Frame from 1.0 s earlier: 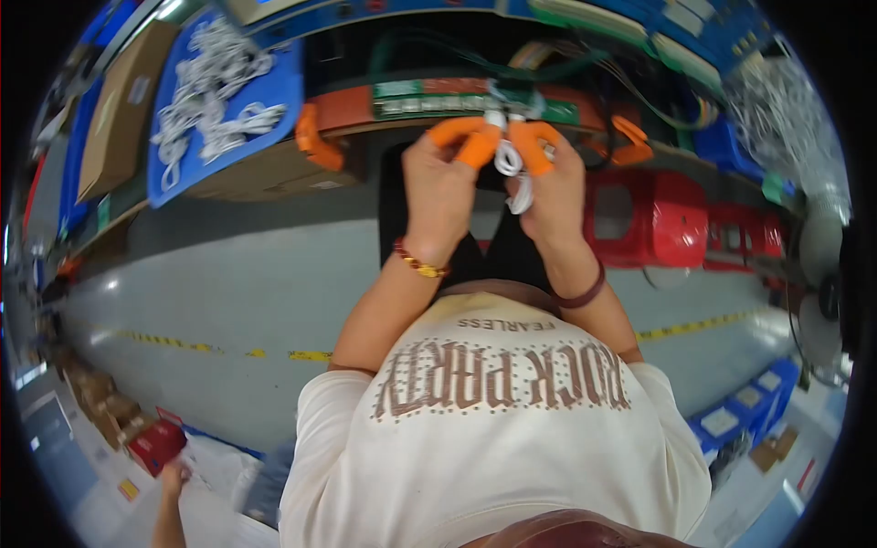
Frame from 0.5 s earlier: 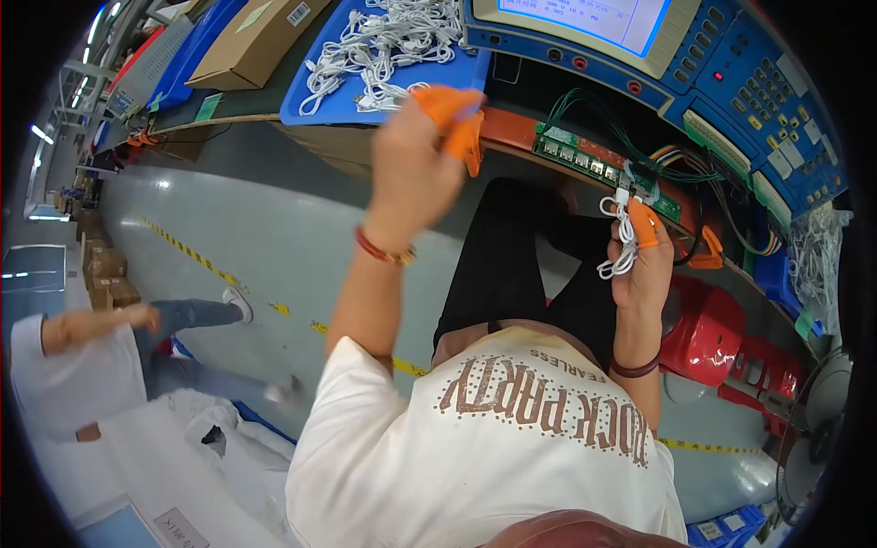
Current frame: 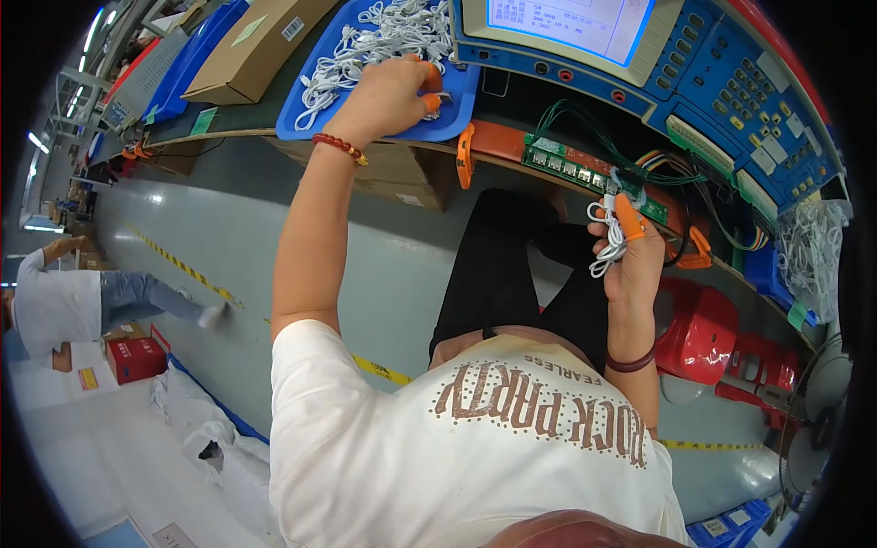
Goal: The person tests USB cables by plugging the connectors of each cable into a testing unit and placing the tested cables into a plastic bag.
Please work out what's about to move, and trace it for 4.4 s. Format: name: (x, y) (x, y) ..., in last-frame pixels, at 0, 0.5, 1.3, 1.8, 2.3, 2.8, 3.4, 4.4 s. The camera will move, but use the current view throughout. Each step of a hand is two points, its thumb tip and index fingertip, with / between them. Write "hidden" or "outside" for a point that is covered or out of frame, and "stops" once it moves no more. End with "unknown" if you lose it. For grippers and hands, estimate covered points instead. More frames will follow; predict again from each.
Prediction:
coiled white USB cable: (607, 236) (598, 254) (591, 280) (600, 288) (613, 277) (612, 265) stops
coiled white USB cable: hidden (409, 76) (584, 240) (594, 261) (599, 249) (605, 235) (608, 237) (613, 237)
left hand: (430, 97)/(431, 86) (411, 61)/(412, 49) (584, 243)/(584, 227) (584, 250)/(593, 232) (601, 226)/(605, 216) (603, 211)/(609, 199) stops
right hand: (624, 199)/(612, 199) (618, 220)/(603, 222) (589, 246)/(595, 227) (599, 239)/(601, 238) (615, 240)/(631, 236) (617, 220)/(633, 213) (619, 221)/(630, 213) (629, 213)/(626, 210)

